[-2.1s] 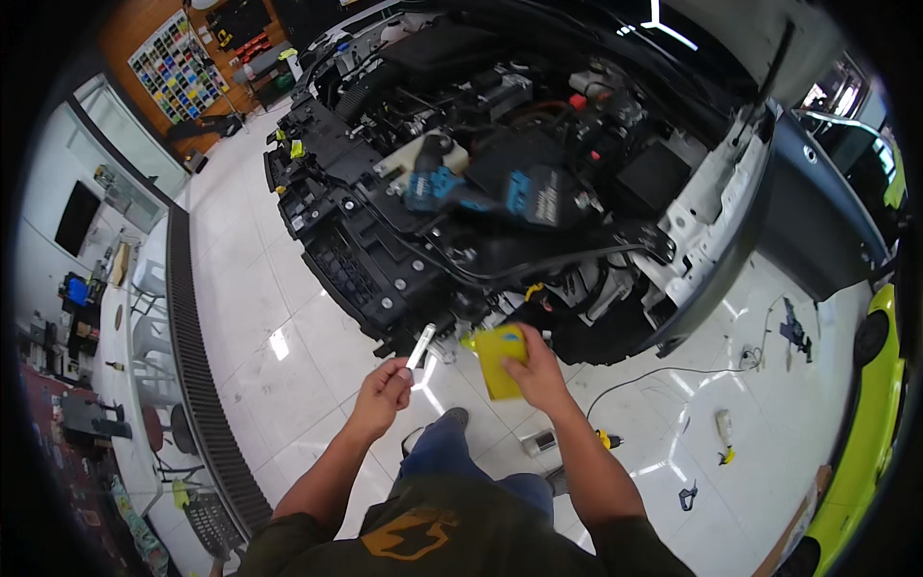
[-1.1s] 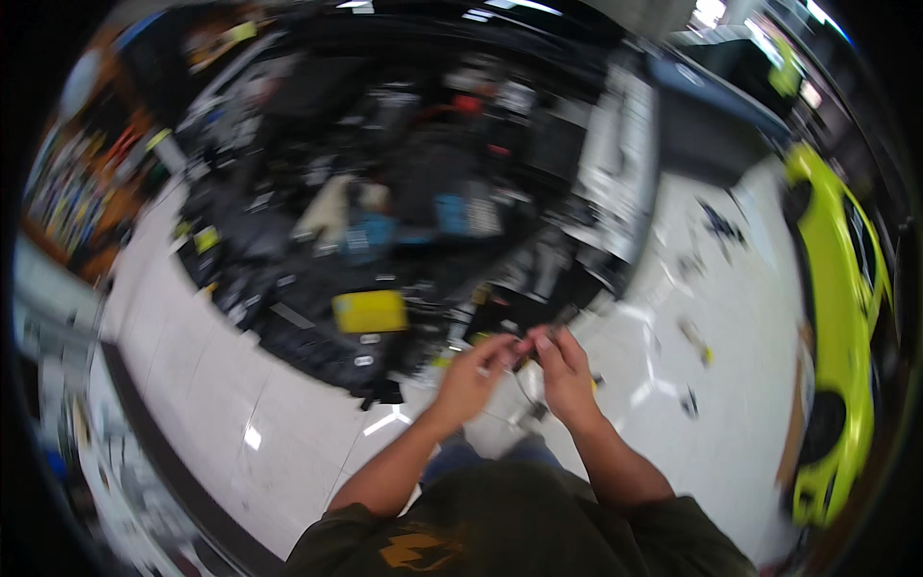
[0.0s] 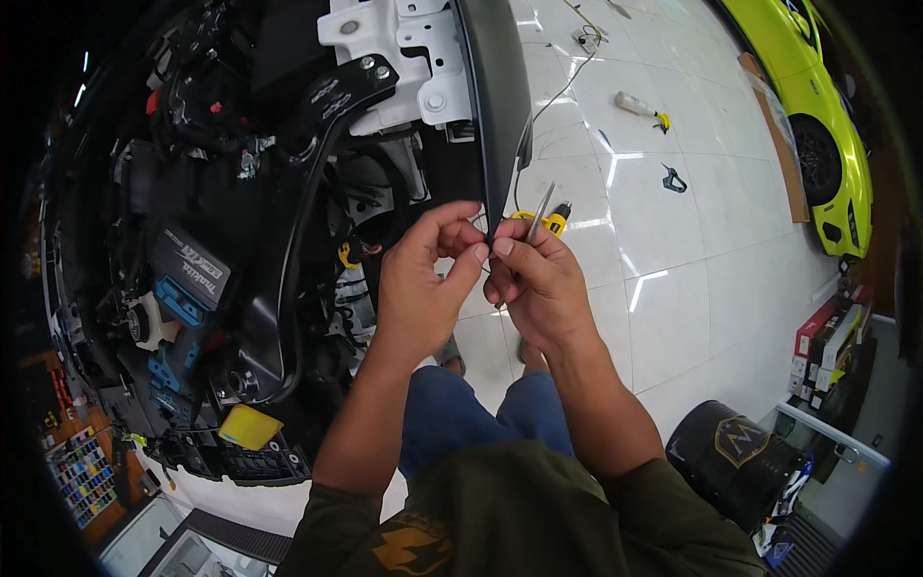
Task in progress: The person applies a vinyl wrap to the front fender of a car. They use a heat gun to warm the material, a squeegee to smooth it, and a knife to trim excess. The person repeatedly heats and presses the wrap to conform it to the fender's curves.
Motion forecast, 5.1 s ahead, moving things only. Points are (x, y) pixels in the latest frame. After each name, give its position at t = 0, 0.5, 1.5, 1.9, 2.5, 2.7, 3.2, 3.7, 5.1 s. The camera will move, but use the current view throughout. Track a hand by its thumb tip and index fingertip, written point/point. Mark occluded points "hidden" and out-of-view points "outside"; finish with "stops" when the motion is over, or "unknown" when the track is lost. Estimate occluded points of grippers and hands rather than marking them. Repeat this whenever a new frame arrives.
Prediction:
silver utility knife: (535, 224) (532, 215) (560, 240) (540, 256) (536, 275) (533, 272) (582, 298) (623, 259) (655, 205)
left hand: (479, 248)/(474, 207) (471, 242)/(467, 203) (490, 246)/(452, 186) (486, 244)/(446, 187) (485, 245)/(436, 189) (486, 248)/(435, 188) (484, 250)/(438, 194) (468, 256)/(441, 217) (447, 419)/(436, 402)
right hand: (503, 241)/(499, 232) (498, 239)/(496, 234) (541, 269)/(529, 244) (540, 293)/(531, 243) (536, 306)/(539, 280) (532, 300)/(534, 277) (585, 307)/(564, 321) (631, 276)/(601, 287) (553, 218)/(548, 220)

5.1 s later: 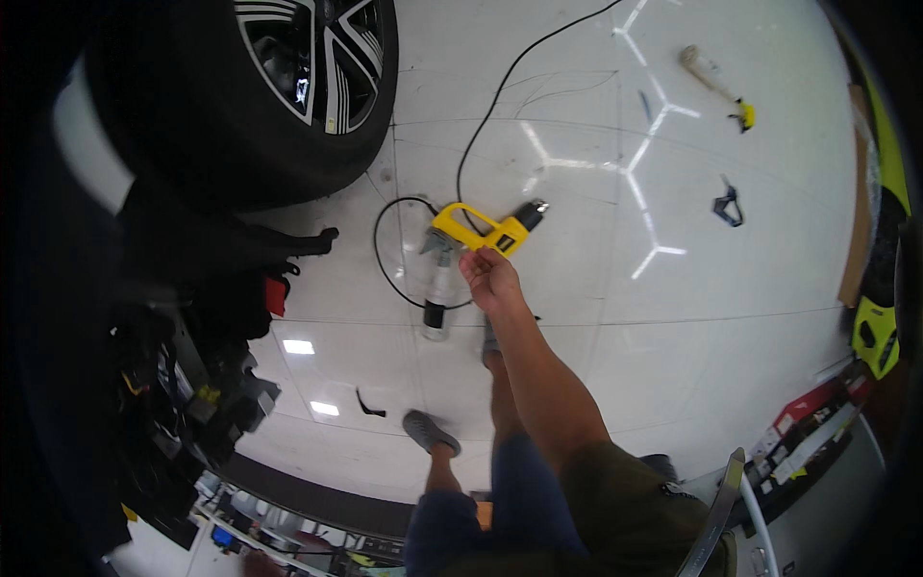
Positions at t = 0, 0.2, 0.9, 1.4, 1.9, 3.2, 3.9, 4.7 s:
yellow heat gun: (493, 232) (496, 234) (531, 217) (501, 576) hidden hidden hidden hidden
left hand: (232, 550)/(231, 527) (309, 545)/(314, 534) (295, 537)/(302, 534) (163, 554)/(153, 539) unknown
right hand: (487, 246)/(479, 248) (490, 219)/(478, 218) (508, 226)/(516, 223) outside outside unknown

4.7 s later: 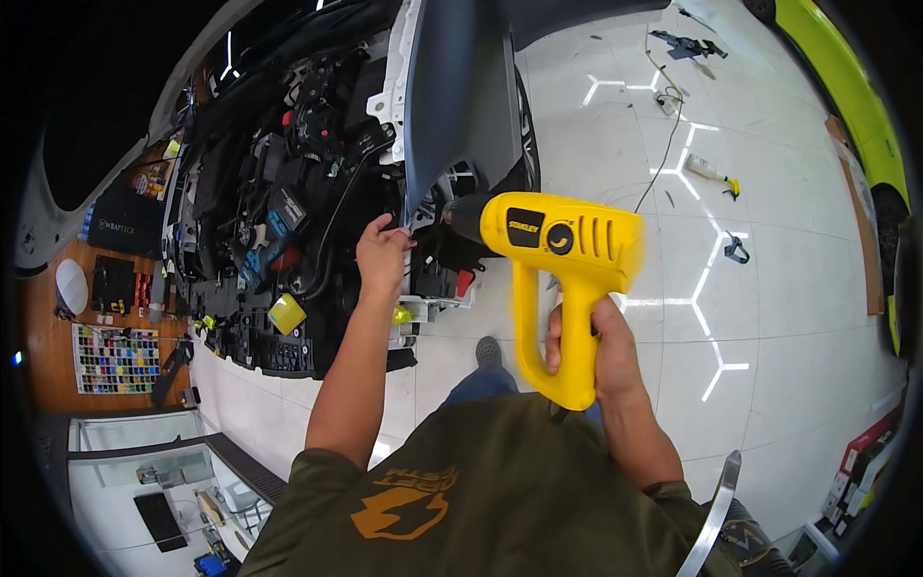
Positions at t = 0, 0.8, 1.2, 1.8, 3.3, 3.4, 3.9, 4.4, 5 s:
yellow heat gun: (560, 260) (619, 342) (530, 315) stops
left hand: (404, 233)/(390, 219) (371, 225)/(379, 219) (390, 237)/(397, 227) (406, 231)/(406, 201) (415, 233)/(407, 185) (415, 233)/(408, 185) (415, 232)/(410, 184) (406, 237)/(404, 193) (416, 226)/(419, 191)
right hand: (594, 302)/(564, 295) (609, 348)/(613, 344) (450, 242)/(440, 235) (418, 230)/(416, 231) (424, 236)/(435, 220) stops

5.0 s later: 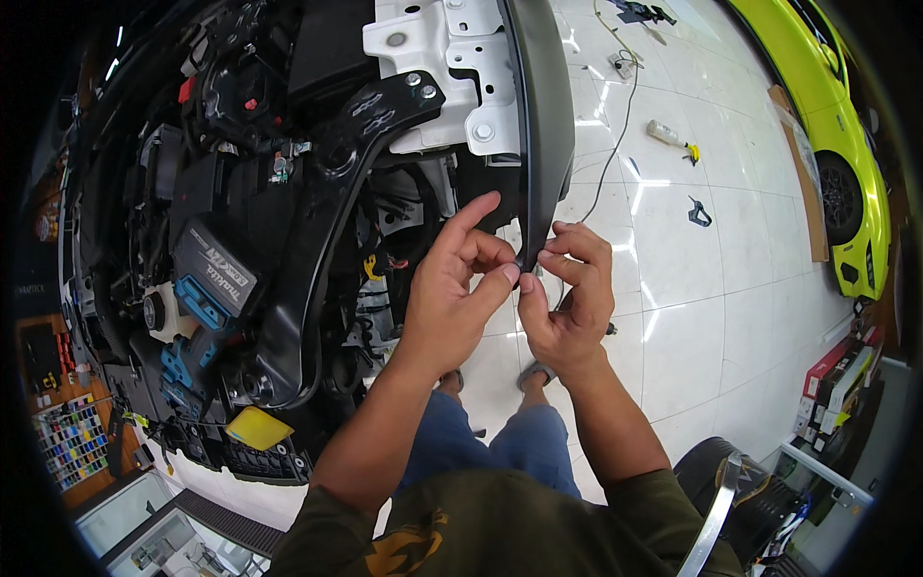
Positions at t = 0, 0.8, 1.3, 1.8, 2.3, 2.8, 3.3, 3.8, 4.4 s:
silver utility knife: (715, 516) (715, 516) (681, 441) (555, 307) (573, 321) (567, 323) (561, 322) (555, 325) (551, 322)
left hand: (510, 272)/(494, 201) (452, 331)/(438, 266) (468, 300)/(434, 242) (515, 266)/(504, 193) (527, 273)/(516, 194) stops
right hand: (525, 280)/(542, 259) (571, 381)/(578, 342) (782, 472)/(754, 490) (540, 375)/(555, 331) (537, 357)/(547, 341) (530, 354)/(538, 341) (520, 354)/(532, 334) (515, 356)/(530, 336) (512, 354)/(526, 338)

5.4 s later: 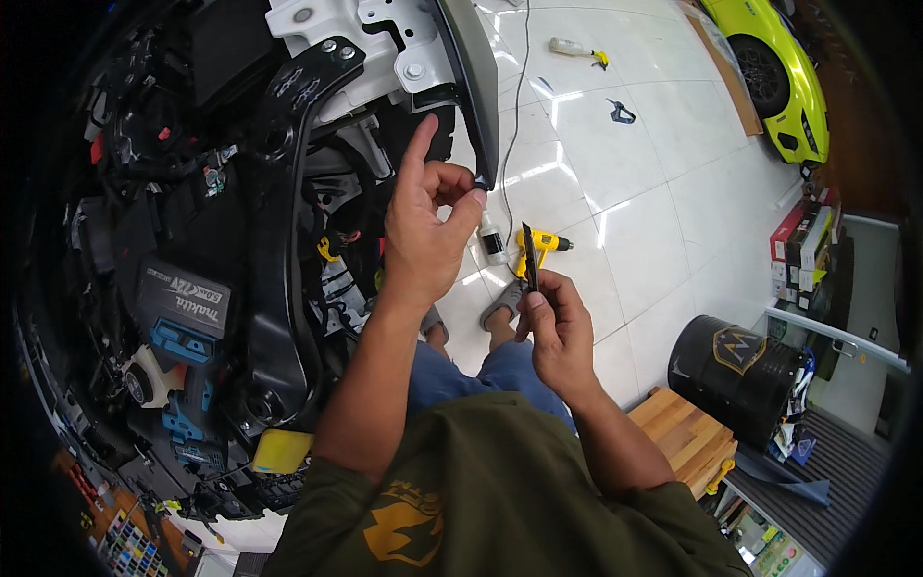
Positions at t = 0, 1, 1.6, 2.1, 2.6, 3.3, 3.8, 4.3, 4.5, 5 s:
silver utility knife: (531, 263) (516, 173) (506, 168) (500, 165) (519, 124) (603, 256) (577, 253) (598, 263) (598, 261) (588, 263)
left hand: (480, 197)/(424, 126) (482, 202)/(392, 183) (486, 193)/(396, 173) (508, 208)/(419, 167) (478, 200)/(399, 172) (418, 233)/(408, 226) (454, 180)/(488, 181) (481, 174)/(521, 170) (465, 188)/(501, 180) (465, 172)/(503, 171)
right hand: (531, 295)/(525, 279) (566, 164)/(546, 154) (546, 159)/(528, 153) (544, 149)/(525, 149) (556, 130)/(538, 122) (618, 258)/(609, 251) (601, 264)/(591, 251) (620, 280)/(613, 268) (619, 276)/(611, 265) (608, 274)/(600, 261)

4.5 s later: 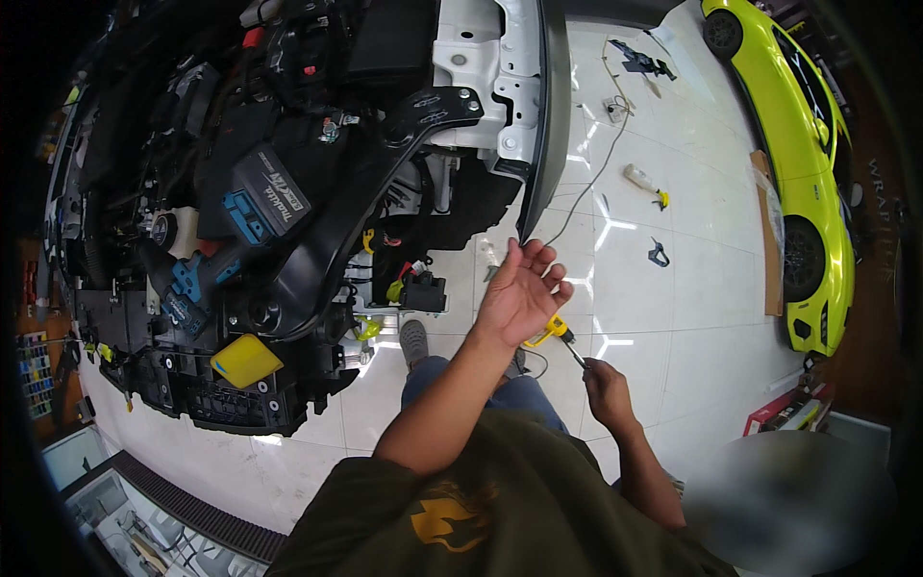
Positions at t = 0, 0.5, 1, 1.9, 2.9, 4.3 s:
silver utility knife: (577, 356) (568, 354) (570, 357) (578, 355) (557, 363) (577, 294)
left hand: (504, 244)/(532, 248) (510, 231)/(537, 242) (501, 240)/(502, 226) (525, 194)/(527, 185) (499, 236)/(505, 215) (499, 213)/(491, 169)
right hand: (589, 375)/(587, 364) (581, 369)/(578, 357) (581, 374)/(580, 363) (588, 372)/(587, 363) (565, 377)/(565, 368) (581, 307)/(566, 308)

